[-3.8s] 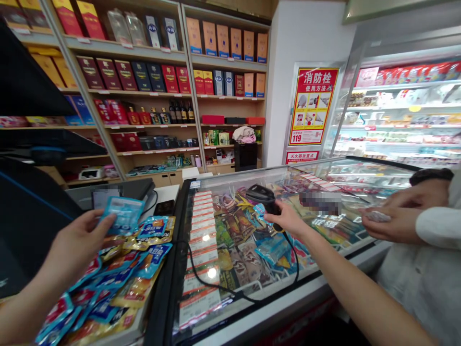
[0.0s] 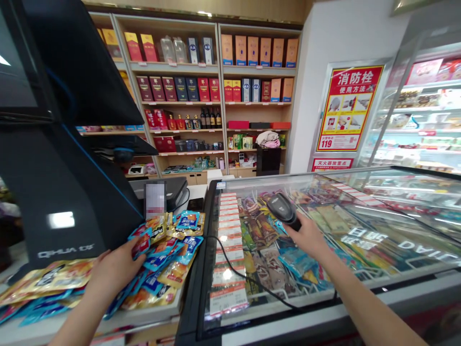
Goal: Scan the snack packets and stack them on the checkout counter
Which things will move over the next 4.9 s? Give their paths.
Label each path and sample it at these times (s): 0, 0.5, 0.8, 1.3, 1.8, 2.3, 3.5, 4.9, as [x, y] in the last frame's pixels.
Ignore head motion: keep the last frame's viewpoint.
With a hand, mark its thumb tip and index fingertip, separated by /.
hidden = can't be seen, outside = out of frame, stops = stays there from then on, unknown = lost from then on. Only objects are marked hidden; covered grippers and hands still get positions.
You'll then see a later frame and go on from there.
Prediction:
black barcode scanner: [284, 210] [264, 223] [263, 226] [258, 237] [253, 229] [251, 231] [301, 199] [281, 202]
blue snack packet: [140, 244] [129, 223] [189, 212] [226, 219] [229, 219] [228, 220] [259, 203] hidden
left hand: [145, 254]/[143, 245] [132, 230]/[131, 233] [189, 214]/[184, 214] [225, 220]/[218, 215] [227, 220]/[220, 216] [226, 221]/[220, 216] [254, 207]/[251, 203] [172, 224]/[163, 216]
right hand: [285, 224]/[283, 218] [269, 239]/[265, 229] [270, 242]/[266, 233] [267, 253]/[266, 245] [262, 244]/[260, 235] [261, 246]/[259, 237] [305, 214]/[303, 206] [286, 217]/[285, 209]

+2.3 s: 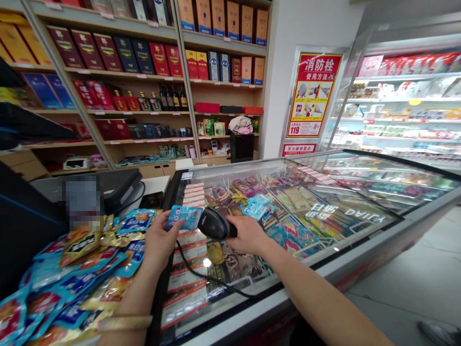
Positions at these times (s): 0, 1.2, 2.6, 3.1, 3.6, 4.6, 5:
black barcode scanner: [215, 225] [267, 185] [248, 191] [231, 207] [227, 213] stops
blue snack packet: [185, 217] [220, 194] hidden [259, 204] stops
gold snack packet: hidden hidden [90, 232] [89, 237] [129, 226] [194, 208] [193, 209]
left hand: [185, 219]/[179, 213] [217, 200]/[214, 195] [106, 232]/[93, 224] [101, 241]/[92, 236] unknown
right hand: [227, 239]/[225, 230] [271, 200]/[269, 193] [253, 205]/[251, 197] [235, 221]/[235, 211] [233, 228]/[232, 218] [231, 231]/[227, 221] [232, 231]/[228, 222]

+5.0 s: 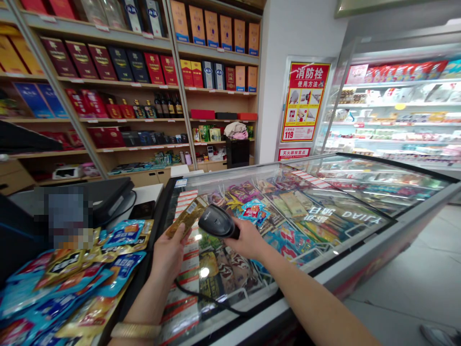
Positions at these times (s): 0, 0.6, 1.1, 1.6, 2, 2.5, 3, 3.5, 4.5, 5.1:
black barcode scanner: [218, 223] [219, 222] [267, 192] [297, 191] [289, 195] [238, 200] [207, 227] [208, 231] [207, 236] [207, 236]
gold snack packet: [185, 219] [184, 221] [213, 195] [255, 205] [252, 208] stops
blue snack packet: [124, 234] [124, 234] [124, 234] [124, 234] [124, 234] [124, 234] [131, 231] [122, 220] [170, 224] [169, 224]
left hand: [186, 222]/[184, 221] [185, 223]/[184, 221] [209, 200]/[206, 197] [251, 205]/[247, 203] [241, 202]/[233, 194] [140, 221]/[127, 211] [138, 241]/[132, 235] [126, 224]/[130, 219] [166, 224]/[162, 219] [166, 224]/[161, 218]
right hand: [225, 241]/[222, 232] [225, 240]/[223, 231] [270, 208]/[269, 201] [297, 203]/[298, 199] [289, 206]/[292, 201] [241, 216]/[240, 208] [214, 243]/[211, 234] [217, 248]/[212, 236] [219, 250]/[216, 242] [219, 251]/[217, 243]

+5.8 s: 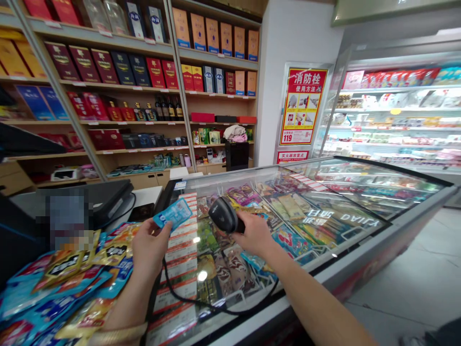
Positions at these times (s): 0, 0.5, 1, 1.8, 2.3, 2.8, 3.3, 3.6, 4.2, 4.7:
black barcode scanner: [225, 216] [290, 194] [285, 194] [233, 202] [216, 223] [216, 223] [215, 226] [212, 229] stops
blue snack packet: [174, 214] [244, 203] [254, 210] stops
gold snack packet: [89, 247] [89, 247] [89, 247] [89, 247] [85, 248] [140, 232] [185, 218] stops
left hand: [172, 220]/[166, 219] [239, 205]/[237, 203] [245, 209]/[241, 203] [99, 241]/[86, 232] [81, 259]/[75, 257] unknown
right hand: [233, 232]/[232, 220] [289, 207]/[290, 201] [285, 206]/[287, 203] [238, 218]/[237, 209] [223, 239]/[219, 225] [222, 239]/[220, 228] [222, 242]/[221, 235] [221, 246]/[220, 240] stops

